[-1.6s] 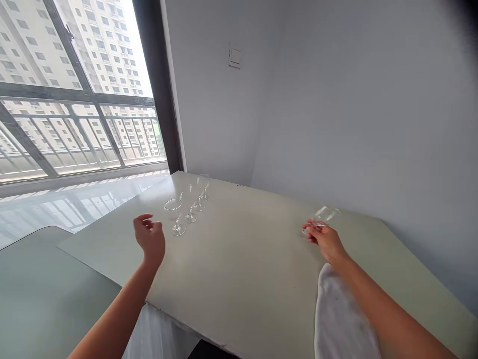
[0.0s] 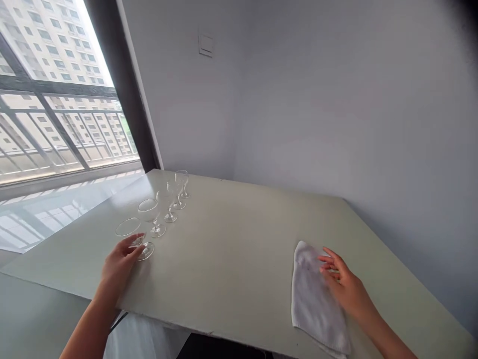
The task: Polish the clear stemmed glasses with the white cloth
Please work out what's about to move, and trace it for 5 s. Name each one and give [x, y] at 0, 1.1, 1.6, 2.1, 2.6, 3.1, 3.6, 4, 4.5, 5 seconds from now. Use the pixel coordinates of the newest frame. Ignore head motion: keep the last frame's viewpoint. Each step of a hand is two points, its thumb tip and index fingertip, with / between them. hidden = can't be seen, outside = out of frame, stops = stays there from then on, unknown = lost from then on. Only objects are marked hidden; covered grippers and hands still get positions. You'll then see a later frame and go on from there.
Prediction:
white cloth: [315, 297] [234, 202] [323, 207] [361, 237] [289, 270] [264, 221] [415, 287] [364, 313] [255, 261] [256, 261]
left hand: [145, 245]/[140, 238] [211, 272]/[208, 270] unknown
right hand: [323, 266]/[324, 248] [227, 210]/[226, 202] [312, 205]/[314, 202] [343, 232]/[348, 228] [281, 291]/[275, 263] [255, 229]/[253, 219] [389, 277]/[391, 268] [339, 315]/[339, 288] [248, 281]/[241, 251] unknown

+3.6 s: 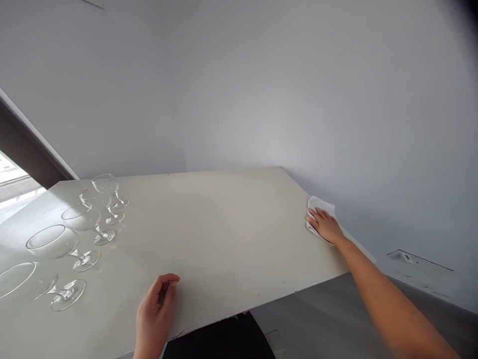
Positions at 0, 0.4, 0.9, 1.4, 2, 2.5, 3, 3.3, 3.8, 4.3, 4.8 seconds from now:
white cloth: [320, 217] [294, 249] [211, 247] [212, 248] [212, 248] [227, 244] [240, 226] [215, 244] [222, 248] [220, 242] [225, 237]
small clear stemmed glass: [109, 187] [109, 187] [109, 187] [109, 187] [125, 190] [180, 199] [195, 209] [203, 211] [213, 219] [216, 221] [218, 219]
left hand: [173, 285]/[174, 283] [173, 285]/[176, 283] [163, 269]/[168, 258] [143, 198]/[119, 200] [136, 188]/[124, 191] [185, 204]/[180, 203] [194, 213]/[189, 206] [202, 217]/[198, 205] [204, 221]/[210, 208] [210, 223]/[213, 209] [214, 228]/[214, 217]
right hand: [308, 217]/[309, 210] [282, 258]/[281, 239] [209, 269]/[198, 244] unknown

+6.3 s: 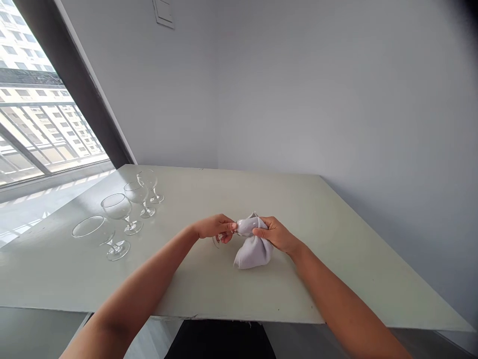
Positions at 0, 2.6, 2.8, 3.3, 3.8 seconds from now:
white cloth: [253, 246] [242, 231] [244, 243] [250, 240] [251, 234]
small clear stemmed glass: [243, 227] [254, 209] [242, 215] [231, 212] [229, 203]
left hand: [238, 225]/[234, 237] [244, 223]/[246, 213] [243, 220]/[247, 211] [235, 210]/[233, 204] [226, 199]/[226, 196]
right hand: [254, 232]/[250, 230] [246, 224]/[245, 227] [244, 233]/[246, 237] [246, 238]/[242, 231] [252, 232]/[248, 231]

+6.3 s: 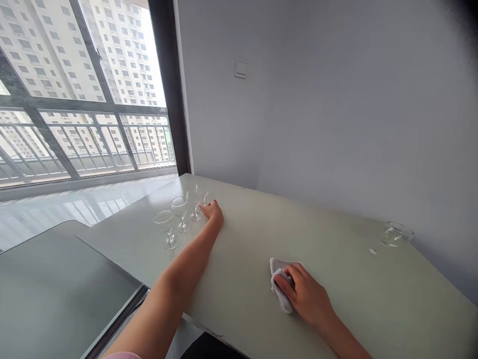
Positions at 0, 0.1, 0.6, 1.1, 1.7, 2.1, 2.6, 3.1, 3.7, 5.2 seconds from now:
white cloth: [280, 281] [280, 281] [284, 277] [302, 276] [307, 273] [288, 245] [277, 253] [291, 275] [294, 276] [317, 235]
small clear stemmed glass: [202, 197] [203, 198] [236, 203] [258, 211] [269, 214] [272, 221] [284, 231] [290, 248] [300, 259] [277, 236]
left hand: [215, 201]/[206, 193] [211, 200]/[202, 195] [237, 204]/[234, 203] [256, 216]/[255, 216] [263, 224]/[259, 211] [271, 232]/[267, 215] [274, 236]/[277, 223] [280, 257]/[278, 253] [280, 246]/[269, 265] [263, 240]/[260, 246]
right hand: [278, 276]/[285, 283] [278, 277]/[289, 284] [292, 277]/[295, 283] [322, 253]/[325, 262] [329, 249]/[325, 256] [301, 230]/[294, 229] [284, 237]/[278, 236] [286, 263]/[281, 260] [299, 271]/[294, 275] [307, 251]/[303, 234]

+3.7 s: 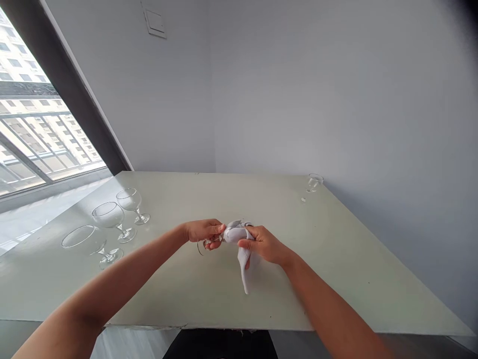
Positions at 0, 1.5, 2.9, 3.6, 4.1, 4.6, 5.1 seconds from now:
white cloth: [241, 247] [256, 204] [217, 258] [222, 230] [227, 242] [225, 236] [225, 236]
small clear stemmed glass: [232, 234] [220, 216] [220, 226] [204, 218] [194, 205] [211, 203] [281, 187]
left hand: [226, 224]/[222, 245] [215, 223]/[215, 229] [224, 237]/[225, 214] [212, 217]/[207, 212] [200, 207]/[194, 201] [222, 212]/[207, 191] [217, 227]/[211, 207]
right hand: [242, 242]/[241, 246] [251, 220]/[247, 206] [226, 246]/[221, 248] [226, 250]/[215, 244] [229, 240]/[224, 232] [221, 221]/[221, 217] [269, 199]/[269, 203]

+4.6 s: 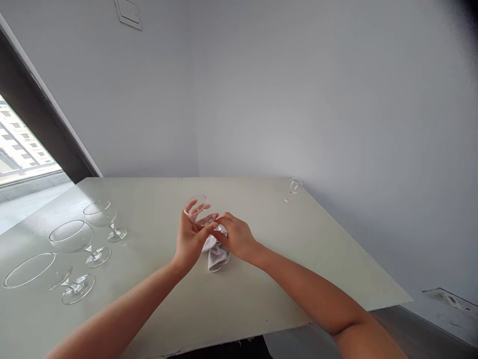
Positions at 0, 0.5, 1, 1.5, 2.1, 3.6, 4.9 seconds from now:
white cloth: [217, 253] [217, 253] [223, 242] [219, 245] [225, 243] [220, 248] [231, 240]
small clear stemmed glass: [204, 214] [268, 192] [279, 190] stops
round clear stemmed glass: [104, 218] [104, 218] [104, 218] [104, 218] [104, 218] [208, 223] [226, 225]
left hand: [216, 223]/[199, 202] [209, 238]/[201, 217] [215, 254]/[218, 232] [210, 245]/[218, 236] [146, 221]/[131, 220] [214, 231]/[203, 212] [219, 241]/[218, 225]
right hand: [214, 231]/[213, 227] [258, 204]/[258, 208] [270, 199]/[272, 204] [259, 225]/[258, 217] [231, 226]/[232, 230] [224, 222]/[219, 226] [232, 229]/[230, 231]

